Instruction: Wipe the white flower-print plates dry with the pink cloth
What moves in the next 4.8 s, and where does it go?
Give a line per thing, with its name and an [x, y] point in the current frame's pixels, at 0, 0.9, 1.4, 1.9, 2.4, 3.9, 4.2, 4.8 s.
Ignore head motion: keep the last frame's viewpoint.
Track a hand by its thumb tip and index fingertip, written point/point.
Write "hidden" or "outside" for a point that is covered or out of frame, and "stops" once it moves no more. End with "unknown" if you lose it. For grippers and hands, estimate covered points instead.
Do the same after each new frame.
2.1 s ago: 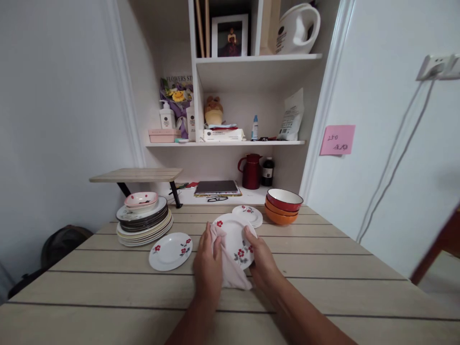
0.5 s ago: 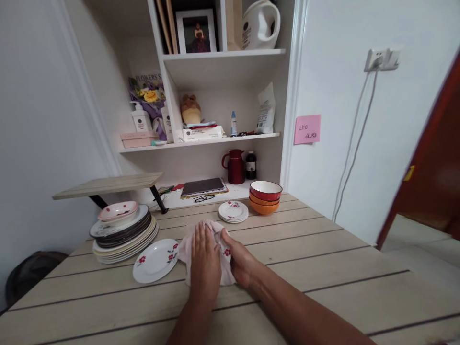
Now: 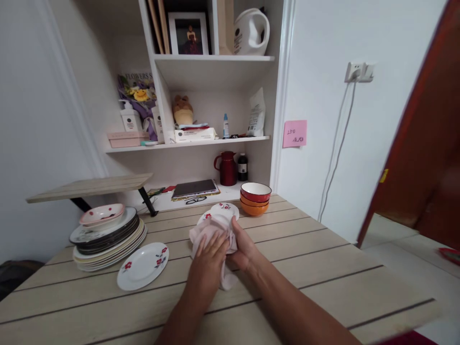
white flower-print plate: [217, 235] [211, 238] [208, 239] [203, 243] [206, 238] [207, 239] [202, 250] [206, 242]
pink cloth: [213, 243] [204, 261] [209, 252] [207, 262] [215, 263] [214, 256] [202, 261] [209, 253]
left hand: [219, 256]/[232, 241] [214, 250]/[208, 237] [217, 250]/[208, 228] [224, 259]/[221, 233] [236, 267]/[231, 240] [215, 257]/[222, 245] [201, 250]/[207, 235] [209, 247]/[208, 240]
right hand: [231, 216]/[212, 225] [223, 223]/[207, 228] [219, 226]/[202, 233] [218, 228]/[203, 236] [222, 224]/[207, 240] [219, 230]/[210, 238] [209, 238]/[200, 246] [216, 226]/[200, 233]

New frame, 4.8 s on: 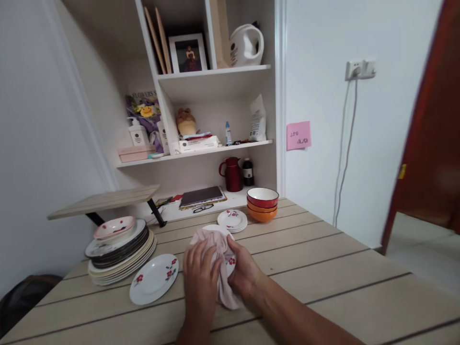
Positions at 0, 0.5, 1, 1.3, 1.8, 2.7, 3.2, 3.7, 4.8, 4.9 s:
white flower-print plate: [214, 252] [211, 255] [208, 252] [213, 257] [211, 262] [214, 256] [210, 257] [218, 244] [217, 243] [224, 238]
pink cloth: [218, 264] [213, 266] [227, 271] [214, 269] [213, 270] [217, 273] [218, 273] [222, 271] [224, 272] [227, 269]
left hand: [217, 258]/[217, 250] [211, 258]/[218, 244] [223, 263]/[228, 253] [204, 255]/[203, 246] [205, 256]/[208, 248] [205, 260]/[206, 250] [214, 259]/[220, 244] [215, 264]/[222, 250] [226, 266]/[236, 255] [229, 265]/[238, 252]
right hand: [224, 236]/[208, 244] [221, 237]/[206, 247] [224, 234]/[209, 247] [223, 238]/[207, 246] [219, 242]/[205, 250] [224, 239]/[208, 247] [222, 237]/[204, 247] [231, 229]/[214, 235] [233, 228]/[215, 236] [239, 223]/[219, 228]

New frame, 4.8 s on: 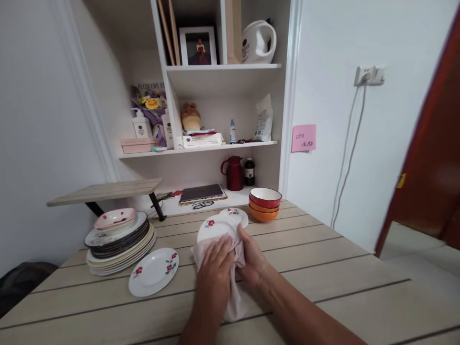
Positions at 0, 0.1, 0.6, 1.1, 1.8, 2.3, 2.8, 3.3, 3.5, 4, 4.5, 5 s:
white flower-print plate: [218, 240] [226, 234] [213, 251] [217, 247] [217, 249] [226, 239] [217, 248] [216, 253] [219, 243] [214, 253] [221, 244] [228, 237]
pink cloth: [226, 268] [229, 266] [220, 267] [216, 263] [217, 266] [230, 269] [224, 270] [218, 272] [227, 271] [222, 271] [229, 271] [235, 275]
left hand: [228, 262]/[237, 252] [231, 262]/[240, 249] [214, 256]/[222, 240] [205, 254]/[210, 236] [207, 255]/[211, 236] [225, 263]/[234, 249] [228, 264]/[235, 250] [214, 256]/[217, 238] [231, 266]/[240, 252] [216, 255]/[220, 237] [216, 256]/[219, 238] [229, 261]/[235, 245]
right hand: [236, 226]/[217, 232] [242, 221]/[222, 225] [225, 233]/[209, 240] [230, 229]/[212, 237] [228, 230]/[213, 237] [239, 221]/[222, 229] [230, 229]/[215, 242] [226, 231]/[211, 241] [234, 225]/[217, 236] [226, 229]/[210, 239] [233, 223]/[215, 232] [240, 219]/[223, 227]

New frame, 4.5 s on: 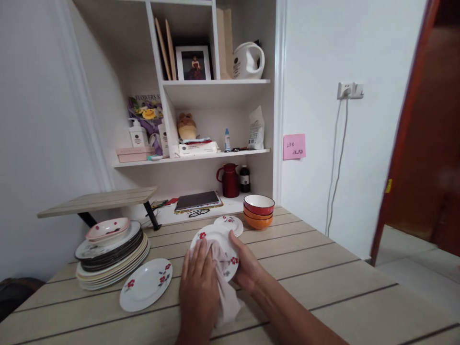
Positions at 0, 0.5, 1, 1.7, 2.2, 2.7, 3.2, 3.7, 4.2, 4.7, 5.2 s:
white flower-print plate: [215, 253] [222, 246] [212, 256] [217, 254] [210, 268] [217, 254] [222, 249] [208, 277] [214, 260] [225, 243] [209, 263]
pink cloth: [222, 281] [229, 285] [223, 287] [226, 290] [219, 297] [222, 296] [216, 281] [207, 284] [212, 275] [223, 279] [221, 285]
left hand: [210, 266]/[213, 247] [223, 271]/[229, 254] [226, 273]/[232, 253] [227, 275]/[235, 257] [219, 270]/[219, 248] [219, 268]/[222, 249] [210, 267]/[211, 259] [208, 263]/[209, 257] [203, 263]/[207, 254] [221, 272]/[229, 264] [220, 270]/[225, 264]
right hand: [227, 231]/[210, 241] [234, 228]/[218, 236] [226, 235]/[210, 249] [232, 233]/[215, 244] [219, 245]/[206, 256] [228, 233]/[210, 240] [232, 231]/[217, 235] [214, 247]/[203, 259] [225, 235]/[209, 246] [236, 227]/[220, 232] [221, 240]/[208, 254]

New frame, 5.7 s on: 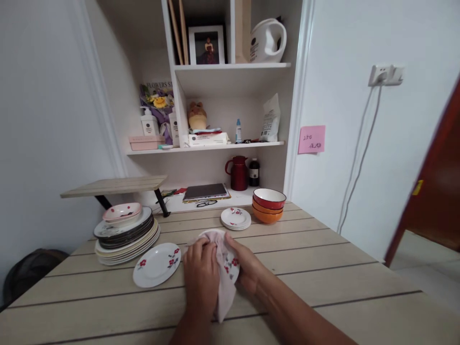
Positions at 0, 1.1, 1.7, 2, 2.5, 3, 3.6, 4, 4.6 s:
white flower-print plate: [218, 256] [229, 242] [220, 259] [196, 251] [205, 251] [211, 254] [223, 261] [211, 255] [204, 253]
pink cloth: [221, 271] [244, 301] [244, 301] [244, 301] [235, 238] [215, 271] [232, 234] [217, 257] [220, 264]
left hand: [215, 252]/[218, 248] [200, 243]/[208, 232] [212, 247]/[221, 241] [187, 246]/[190, 240] [197, 245]/[201, 237] [207, 246]/[216, 243] [212, 246]/[220, 239] [203, 244]/[216, 240] [194, 243]/[207, 237]
right hand: [225, 233]/[213, 245] [239, 225]/[226, 233] [231, 230]/[226, 233] [238, 244]/[233, 230] [243, 228]/[240, 212] [219, 273]/[210, 252] [234, 236]/[238, 215] [225, 267]/[211, 256] [226, 268]/[214, 264]

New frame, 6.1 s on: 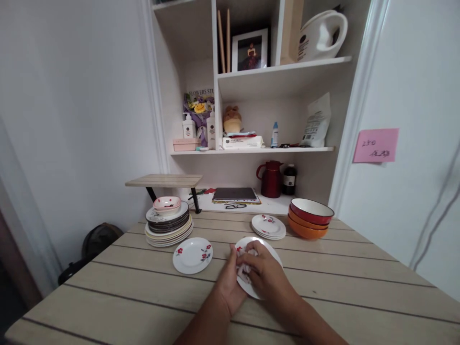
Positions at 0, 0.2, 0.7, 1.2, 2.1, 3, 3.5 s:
pink cloth: [246, 265] [252, 252] [247, 266] [262, 243] [254, 248] [250, 244] [260, 254]
left hand: [236, 244]/[255, 250] [239, 246]/[262, 250] [241, 246]/[260, 250] [247, 250]/[260, 250] [244, 247]/[258, 246] [244, 247]/[258, 247] [236, 245]/[251, 241]
right hand: [255, 273]/[235, 264] [263, 258]/[249, 234] [256, 269]/[240, 258] [265, 244]/[261, 230] [258, 254]/[252, 243] [250, 254]/[243, 243] [260, 261]/[258, 252]

